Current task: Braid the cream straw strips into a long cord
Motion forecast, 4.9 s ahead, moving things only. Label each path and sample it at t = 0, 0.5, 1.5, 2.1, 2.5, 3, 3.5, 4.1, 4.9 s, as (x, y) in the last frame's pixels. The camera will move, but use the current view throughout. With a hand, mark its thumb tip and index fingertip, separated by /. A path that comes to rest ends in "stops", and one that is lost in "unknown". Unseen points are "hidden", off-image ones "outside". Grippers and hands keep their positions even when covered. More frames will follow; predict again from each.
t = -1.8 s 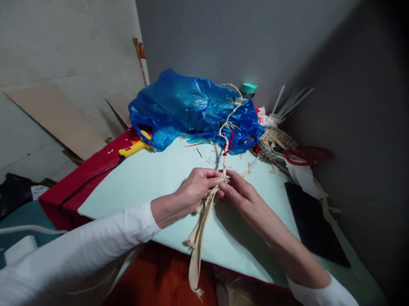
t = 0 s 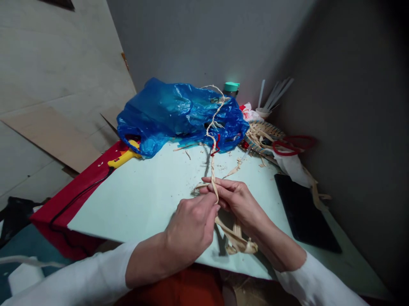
left hand: (216, 206)/(219, 215) (201, 176)/(204, 172) (213, 189)/(208, 192) (211, 193)/(211, 202) (211, 187)/(212, 198) (208, 193)/(213, 196) (203, 194)/(203, 205) (201, 183)/(203, 186) (213, 197)/(214, 204)
right hand: (209, 183)/(201, 181) (209, 183)/(204, 187) (213, 191)/(215, 203) (216, 194)/(217, 211) (210, 208)/(204, 209) (203, 186)/(207, 203) (208, 190)/(213, 210) (210, 189)/(207, 203) (221, 204)/(220, 212)

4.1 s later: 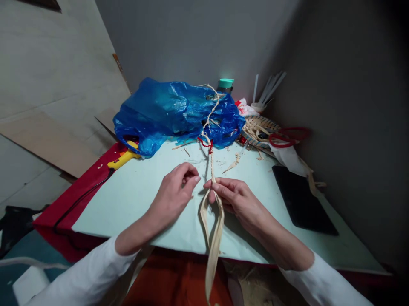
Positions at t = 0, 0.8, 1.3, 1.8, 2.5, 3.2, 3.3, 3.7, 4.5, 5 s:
left hand: (202, 178)/(204, 181) (214, 191)/(215, 197) (214, 188)/(216, 196) (213, 189)/(210, 185) (205, 190)/(203, 199) (216, 204)/(213, 211) (211, 188)/(209, 186) (215, 188)/(213, 187) (213, 193)/(215, 197) (214, 193)/(215, 194)
right hand: (211, 183)/(208, 197) (222, 197)/(222, 205) (212, 216)/(202, 219) (205, 186)/(207, 196) (211, 190)/(212, 210) (215, 188)/(207, 194) (214, 189)/(207, 200) (212, 194)/(203, 203) (223, 209)/(212, 210) (208, 219)/(203, 214)

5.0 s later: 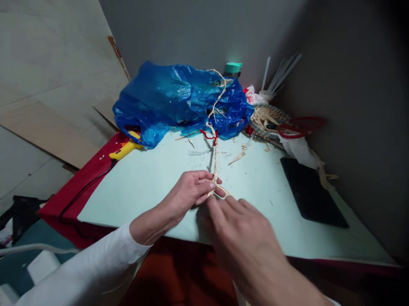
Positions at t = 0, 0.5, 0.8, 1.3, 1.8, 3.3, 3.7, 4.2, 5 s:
braided cream straw cord: (215, 162) (216, 163) (218, 163) (221, 163) (221, 161) (218, 163) (215, 163) (213, 160) (216, 153)
left hand: (222, 184)/(222, 185) (220, 186)/(219, 174) (211, 184)/(210, 194) (231, 208)/(228, 217) (229, 184)/(226, 185) (221, 186)/(219, 196) (217, 185)/(217, 193) (211, 186)/(218, 189) (215, 188)/(213, 192)
right hand: (216, 210)/(210, 205) (213, 179)/(212, 192) (216, 180)/(229, 202) (218, 186)/(214, 194) (223, 183)/(208, 177) (218, 224)/(203, 202) (215, 201)/(220, 216) (211, 178)/(205, 175) (211, 168)/(213, 177)

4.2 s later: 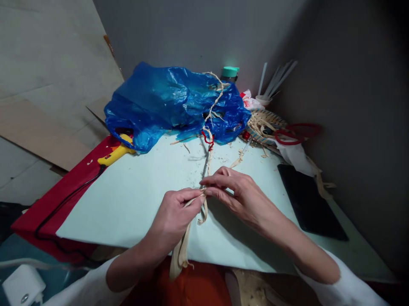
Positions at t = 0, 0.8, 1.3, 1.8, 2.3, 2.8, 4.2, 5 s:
long cream straw strip: (321, 185) (321, 185) (321, 185) (321, 185) (321, 185) hidden (321, 118) (237, 177)
short cream straw scrap: (238, 161) (238, 161) (233, 164) (228, 168) (222, 184) (214, 204) stops
left hand: (207, 197)/(214, 200) (211, 200)/(209, 203) (207, 192)/(207, 200) (205, 190)/(208, 200) (211, 194)/(207, 194) (215, 192)/(210, 197) (209, 192)/(212, 197) (210, 194)/(214, 194)
right hand: (207, 189)/(200, 185) (207, 177)/(209, 187) (230, 166)/(228, 156) (243, 163)/(243, 155) (226, 172)/(221, 174) (330, 164)/(314, 168) (338, 133)/(319, 151) (243, 192)/(236, 206)

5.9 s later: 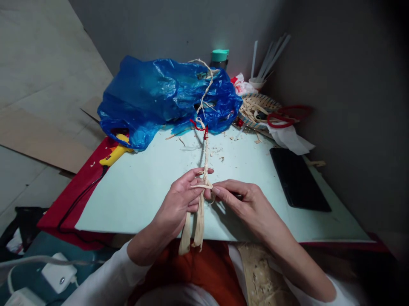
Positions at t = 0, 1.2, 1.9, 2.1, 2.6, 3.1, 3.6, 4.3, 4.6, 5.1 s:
long cream straw strip: (207, 187) (209, 185) (207, 184) (206, 183) (201, 184) (199, 186) (196, 191) (191, 193) hidden hidden
left hand: (210, 185)/(213, 172) (207, 181)/(211, 173) (211, 187)/(208, 182) (209, 187)/(206, 185) (205, 182)/(205, 184) (203, 186)/(207, 188) (207, 188)/(209, 190) (204, 190)/(204, 196) (196, 190)/(201, 198) (197, 203)/(209, 191)
right hand: (214, 188)/(210, 201) (214, 185)/(205, 192) (212, 184)/(212, 198) (210, 182)/(209, 199) (207, 183)/(205, 193) (207, 189)/(214, 199) (209, 191)/(212, 200) (202, 185)/(202, 199) (202, 189)/(205, 200) (202, 187)/(197, 197)

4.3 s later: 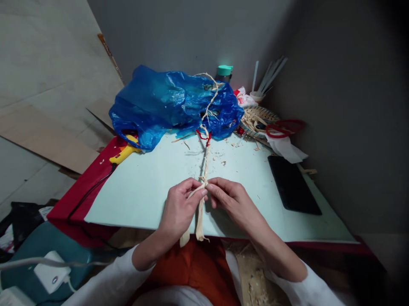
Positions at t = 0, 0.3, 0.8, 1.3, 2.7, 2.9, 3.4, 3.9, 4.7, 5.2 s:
left hand: (208, 189)/(208, 194) (201, 189)/(205, 196) (201, 201)/(212, 191) (201, 183)/(205, 179) (207, 193)/(212, 195) (212, 192)/(209, 193) (210, 190)/(207, 190) (206, 191)/(202, 182) (196, 195)/(197, 204) (206, 218)/(215, 216)
right hand: (207, 184)/(206, 197) (206, 188)/(208, 199) (206, 186)/(201, 196) (214, 185)/(212, 194) (219, 202)/(215, 200) (213, 205)/(206, 202) (217, 192)/(213, 191) (205, 192)/(205, 205) (205, 192)/(206, 207) (208, 190)/(203, 202)

